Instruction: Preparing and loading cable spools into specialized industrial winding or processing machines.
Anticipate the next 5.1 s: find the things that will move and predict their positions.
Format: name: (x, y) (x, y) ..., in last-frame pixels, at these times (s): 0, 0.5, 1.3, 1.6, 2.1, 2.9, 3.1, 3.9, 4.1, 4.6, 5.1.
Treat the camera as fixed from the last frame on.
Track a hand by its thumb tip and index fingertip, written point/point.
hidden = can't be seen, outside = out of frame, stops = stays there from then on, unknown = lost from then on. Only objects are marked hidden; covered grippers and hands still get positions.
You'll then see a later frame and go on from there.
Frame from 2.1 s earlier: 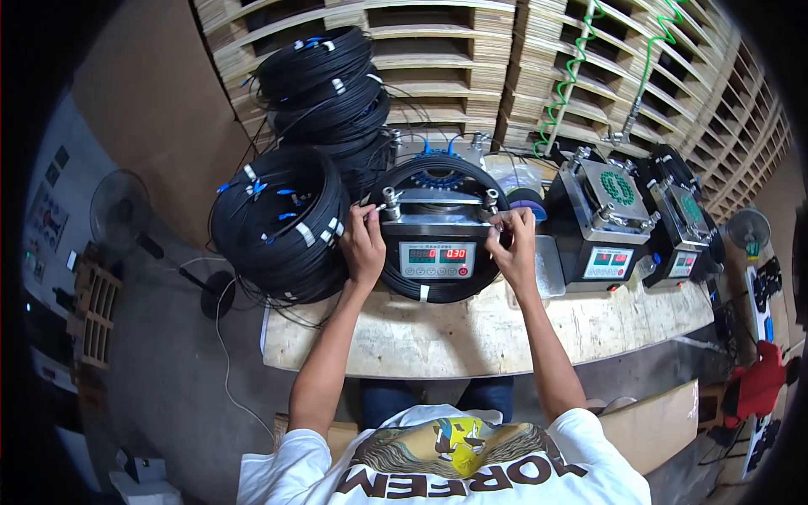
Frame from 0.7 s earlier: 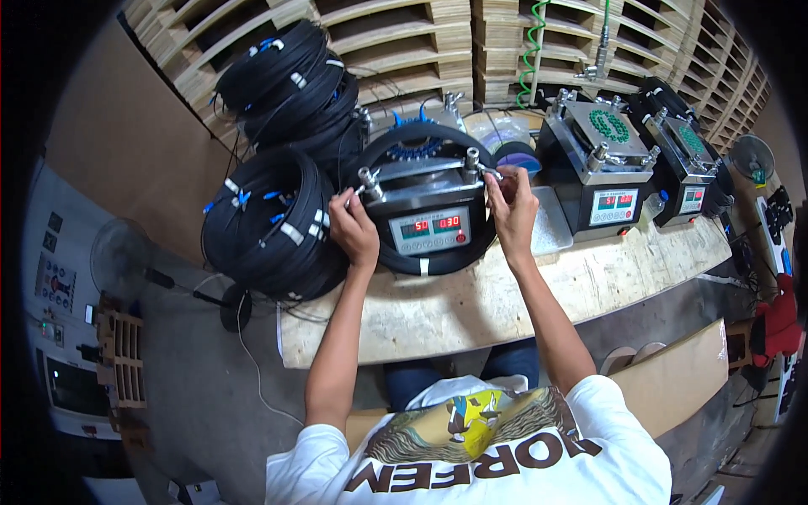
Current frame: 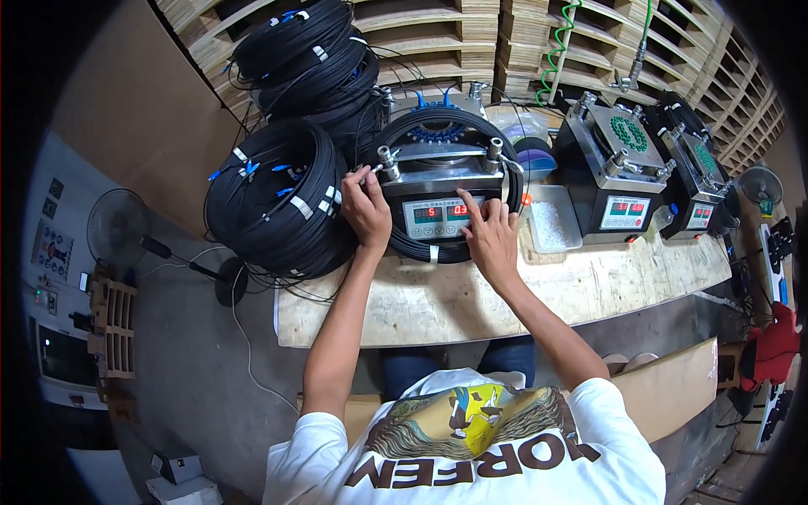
left hand: (375, 174)/(370, 170) (378, 187)/(364, 172) (384, 200)/(369, 193) (384, 201)/(369, 193) (380, 195)/(364, 186) (372, 178)/(365, 171) (373, 172)/(368, 172) (384, 79)/(378, 101) (385, 88)/(380, 104) (370, 93)/(368, 92) (383, 128)/(386, 121)
right hand: (472, 229)/(466, 190) (500, 216)/(511, 195) (510, 188)/(520, 168) (510, 187)/(520, 166) (508, 196)/(526, 173) (512, 173)/(525, 160) (512, 165)/(522, 164) (486, 82)/(489, 90) (483, 84)/(488, 92) (491, 84)/(495, 79) (515, 87)/(514, 80)

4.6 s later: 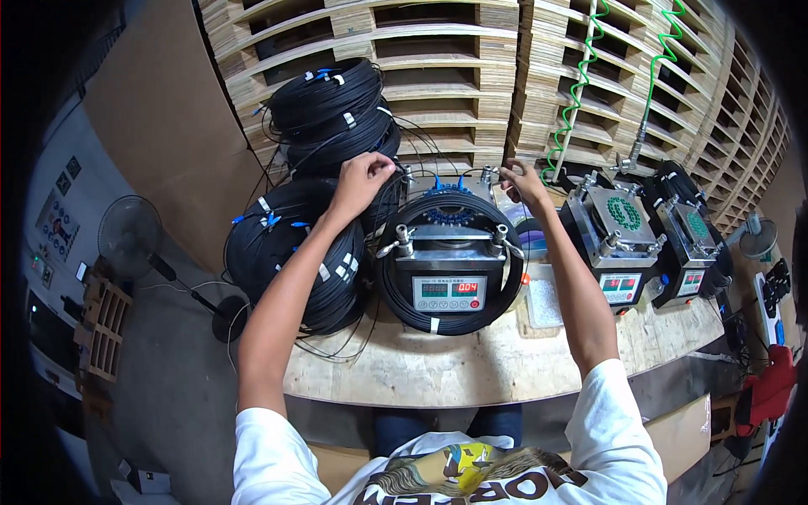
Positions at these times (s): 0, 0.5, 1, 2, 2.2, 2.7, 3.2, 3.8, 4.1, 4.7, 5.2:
left hand: (393, 168)/(391, 167) (402, 204)/(405, 197) (390, 215)/(396, 201) (380, 287)/(382, 282) (380, 290)/(382, 285) (389, 303)/(390, 298) (373, 281)/(371, 275) (403, 195)/(406, 184) (402, 184)/(402, 167) (420, 181)/(389, 157) (394, 156)/(388, 159)
right hand: (502, 166)/(506, 160) (524, 171)/(523, 164) (526, 195)/(524, 195) (527, 241)/(524, 239) (528, 245)/(525, 242) (530, 264)/(518, 276) (539, 248)/(533, 240) (510, 175)/(508, 181) (498, 180)/(496, 174) (500, 174)/(498, 174) (497, 158)/(496, 170)

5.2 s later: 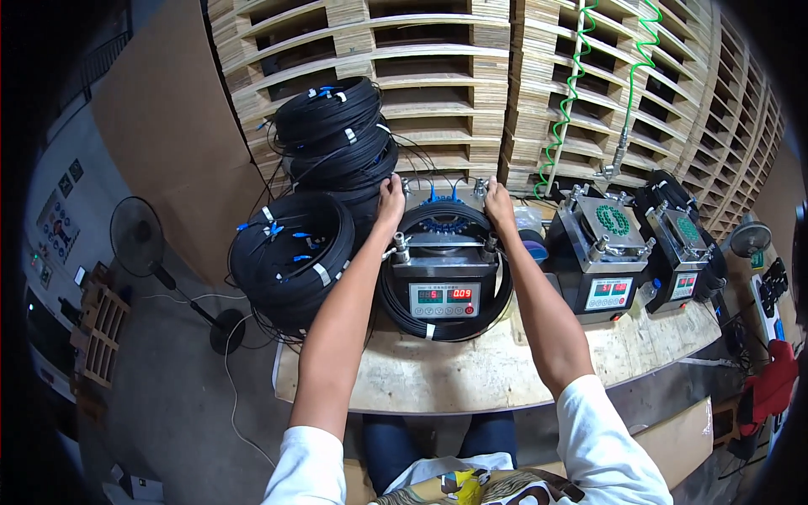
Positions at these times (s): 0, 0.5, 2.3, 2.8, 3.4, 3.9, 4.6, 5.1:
left hand: (400, 174)/(394, 177) (408, 178)/(396, 175) (410, 185)/(404, 184) (411, 186)/(409, 183) (412, 178)/(409, 184) (400, 173)/(382, 174) (407, 172)/(387, 173) (408, 171)/(394, 175)
right hand: (496, 176)/(495, 188) (504, 190)/(508, 186) (504, 179)/(499, 192) (504, 179)/(501, 199) (508, 180)/(505, 194) (506, 176)/(504, 183) (508, 178)/(507, 176) (508, 186)/(507, 177)

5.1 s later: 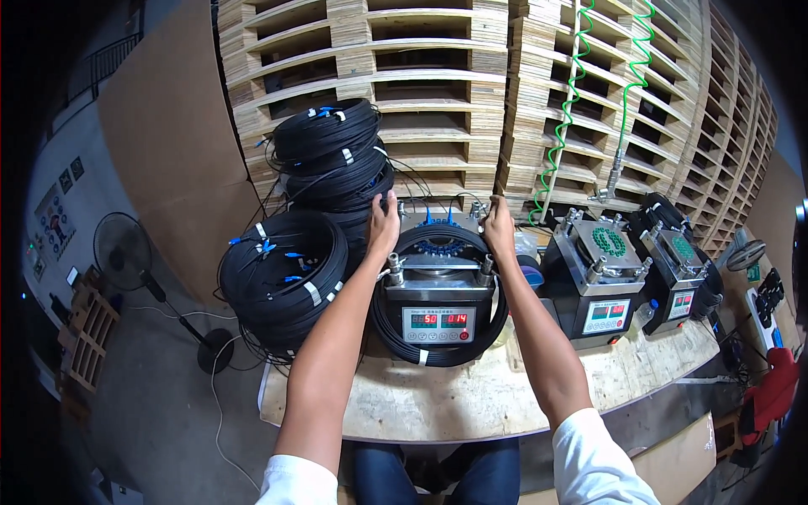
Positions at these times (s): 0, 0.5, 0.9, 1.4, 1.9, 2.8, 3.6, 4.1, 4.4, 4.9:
right hand: (495, 207)/(494, 198) (491, 205)/(492, 201) (491, 216)/(489, 200) (489, 212)/(490, 202) (489, 207)/(490, 203) (489, 203)/(487, 206) (487, 203)/(486, 205) (489, 204)/(492, 213) (488, 204)/(486, 205) (488, 204)/(486, 217)

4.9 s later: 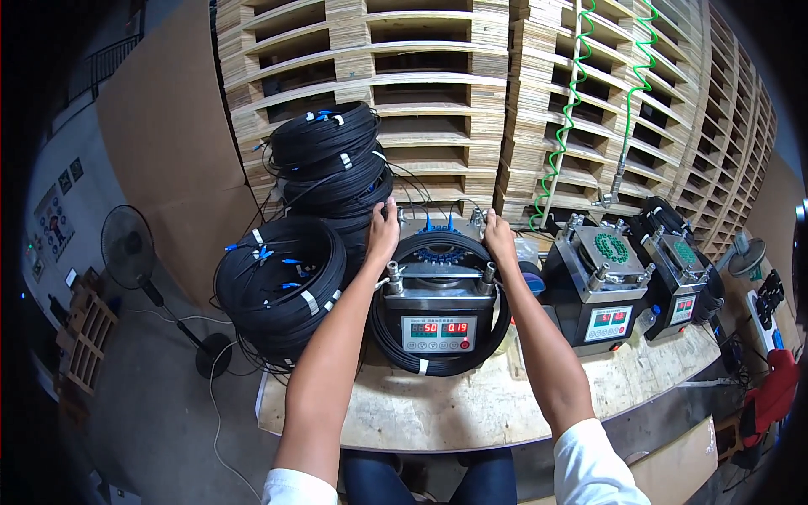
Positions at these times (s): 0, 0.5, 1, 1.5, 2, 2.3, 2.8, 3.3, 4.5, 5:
left hand: (395, 197)/(386, 205) (395, 197)/(384, 203) (395, 195)/(381, 203) (396, 196)/(387, 203) (397, 198)/(389, 204) (387, 198)/(380, 203) (375, 208)/(365, 199) (379, 213)/(363, 199) (401, 197)/(399, 216) (403, 197)/(401, 214)

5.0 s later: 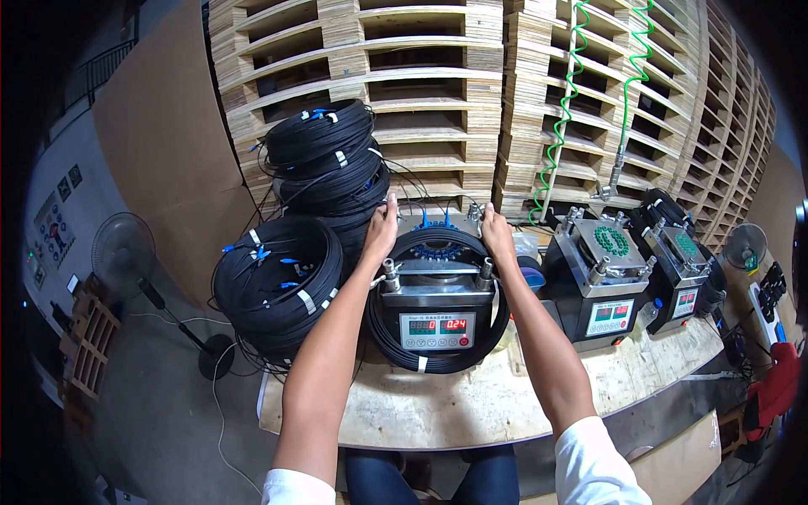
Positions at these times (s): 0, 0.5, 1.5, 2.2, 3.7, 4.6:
left hand: (395, 194)/(394, 211) (397, 194)/(391, 207) (394, 196)/(388, 208) (385, 192)/(383, 203) (386, 211)/(386, 215) (375, 224)/(360, 196)

